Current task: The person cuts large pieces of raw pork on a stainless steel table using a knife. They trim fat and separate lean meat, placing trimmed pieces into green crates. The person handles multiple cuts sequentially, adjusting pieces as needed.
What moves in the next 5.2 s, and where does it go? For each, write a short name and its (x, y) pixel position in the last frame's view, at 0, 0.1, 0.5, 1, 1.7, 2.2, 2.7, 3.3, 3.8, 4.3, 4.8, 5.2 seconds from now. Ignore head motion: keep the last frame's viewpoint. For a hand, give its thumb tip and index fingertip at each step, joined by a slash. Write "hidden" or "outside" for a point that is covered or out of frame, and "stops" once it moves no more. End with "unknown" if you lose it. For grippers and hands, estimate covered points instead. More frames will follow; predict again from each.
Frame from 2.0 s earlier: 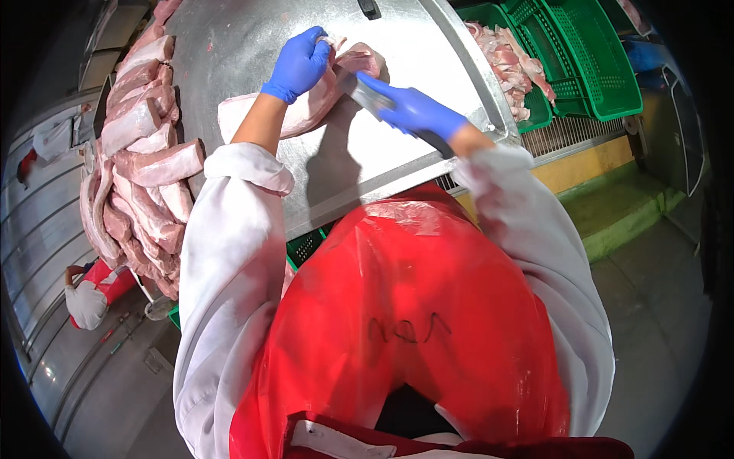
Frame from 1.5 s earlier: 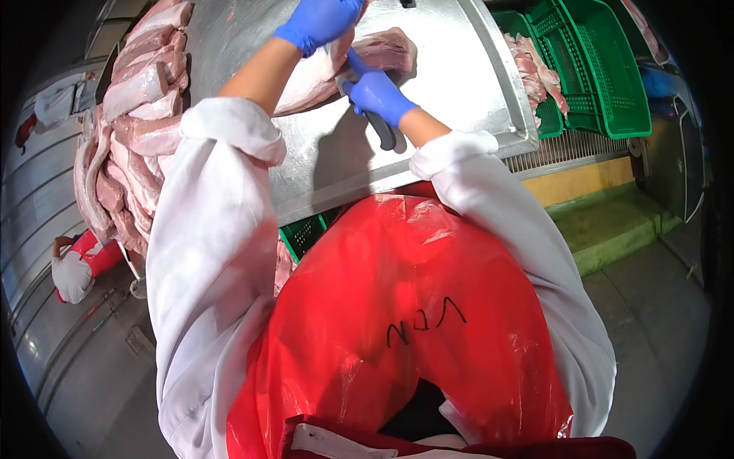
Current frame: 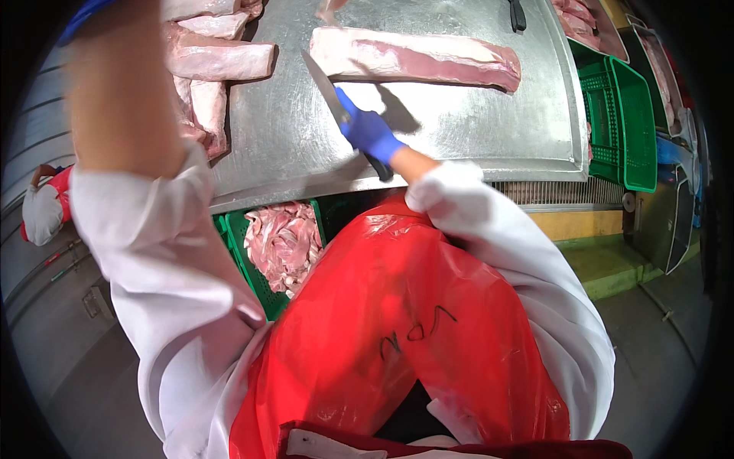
large black-handled knife: (343, 114) (333, 77) (488, 77) (508, 87) (436, 51) (441, 19) (440, 56) (440, 96) (515, 125) (418, 63) (412, 125) (383, 97)
long pork loin: (415, 60) (415, 60) (415, 60) (415, 60) (415, 60) (421, 37) (426, 41) (426, 46) (429, 44) (427, 41) (418, 44) (425, 44)
long pork fat strip: hidden hidden (346, 118) (319, 168) hidden hidden hidden hidden hidden hidden hidden hidden
right hand: (348, 108)/(349, 73) (338, 93)/(341, 58) (475, 84)/(495, 57) (501, 105)/(515, 71) (441, 66)/(429, 32) (442, 30)/outside (441, 76)/(446, 44) (431, 112)/(448, 75) (510, 153)/(519, 113) (419, 77)/(422, 44) (407, 124)/(401, 90) (396, 119)/(392, 112)

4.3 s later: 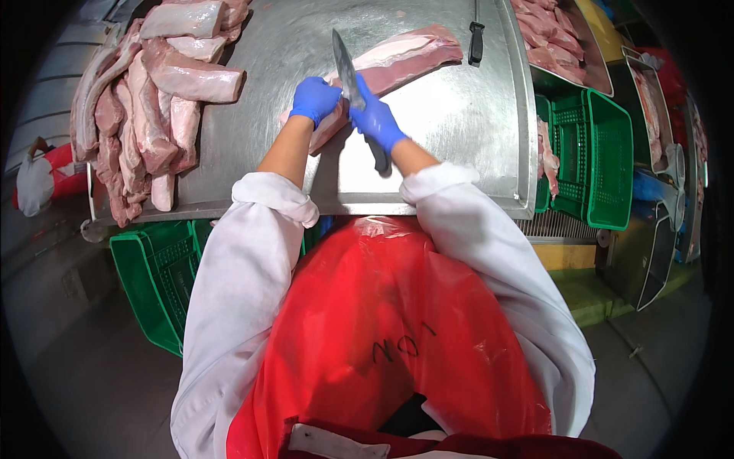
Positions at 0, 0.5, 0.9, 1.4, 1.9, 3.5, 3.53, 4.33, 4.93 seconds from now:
large black-handled knife: (356, 99) (346, 159) (325, 130) (295, 188) (325, 120) (265, 158) (258, 158) (306, 118) (292, 154)
long pork loin: (376, 72) (363, 77) (363, 78) (359, 83) stops
wide pork trimming: hidden hidden (299, 109) (198, 166) (241, 245) hidden hidden hidden hidden
left hand: (334, 89)/(326, 94) (315, 88)/(312, 96) (327, 85)/(325, 94) (182, 192)/(179, 186) (226, 248)/(218, 251) (199, 259)/(191, 258) (199, 250)/(192, 249) (300, 144)/(296, 148) (277, 159)/(283, 153)
right hand: (354, 112)/(362, 79) (340, 159)/(339, 125) (335, 152)/(333, 145) (306, 184)/(284, 162) (352, 120)/(319, 106) (296, 151)/(268, 139) (287, 155)/(261, 139) (325, 131)/(302, 105) (314, 161)/(288, 145)

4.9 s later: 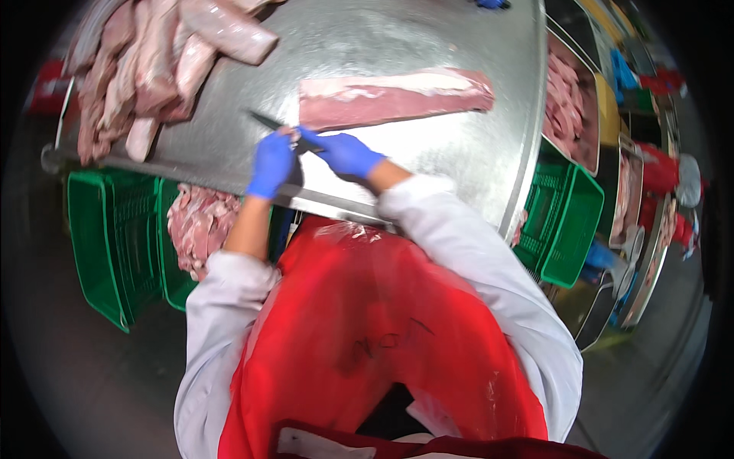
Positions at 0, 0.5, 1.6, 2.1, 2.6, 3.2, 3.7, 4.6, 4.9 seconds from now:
large black-handled knife: (305, 140) (482, 91) (493, 173) (458, 93) (439, 121) (440, 83) (411, 119) (361, 103) (339, 144)
long pork loin: (396, 98) (393, 99) (391, 96) (393, 98) (394, 94) (379, 93) stops
long pink pork strip: hidden hidden hidden hidden (439, 71) (423, 51) (413, 53) (380, 25) (323, 5)
left hand: (287, 139)/(293, 135) (227, 166)/(209, 150) (442, 98)/(428, 86) (441, 78)/(432, 76) (442, 61)/(439, 63) (428, 67)/(412, 62) (432, 48)/(421, 48) outside outside
right hand: (325, 155)/(305, 129) (484, 114)/(489, 87) (481, 187)/(500, 166) (453, 105)/(470, 85) (434, 134)/(452, 108) (434, 91)/(452, 70) (411, 123)/(423, 94) (359, 110)/(370, 82) (339, 145)/(346, 111)

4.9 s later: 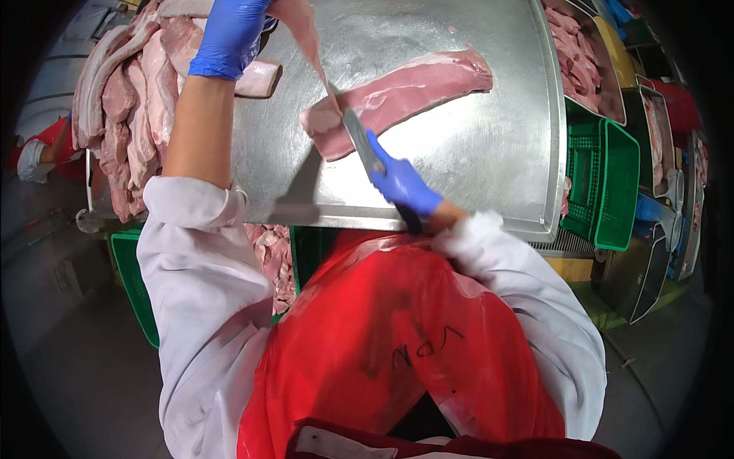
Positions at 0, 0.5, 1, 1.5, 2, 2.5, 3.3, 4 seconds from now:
large black-handled knife: (369, 156) (316, 121) (354, 125) (398, 130) (452, 157) (364, 133) (326, 171) (314, 132)
long pink pork strip: (303, 30) (207, 81) (151, 274) hidden hidden hidden hidden hidden
short thin pork strip: hidden hidden hidden hidden hidden (335, 96) (263, 135) (266, 163)
left hand: outside (142, 73)/(149, 58) (91, 313)/(89, 295) (197, 237)/(188, 235) (363, 118)/(344, 102) (337, 93)/(332, 101) (252, 132)/(252, 133) (240, 183)/(238, 182)
right hand: (369, 158)/(367, 122) (327, 138)/(321, 104) (362, 140)/(358, 110) (403, 144)/(403, 109) (454, 186)/(462, 148) (370, 149)/(367, 115) (333, 182)/(331, 144) (324, 144)/(313, 114)

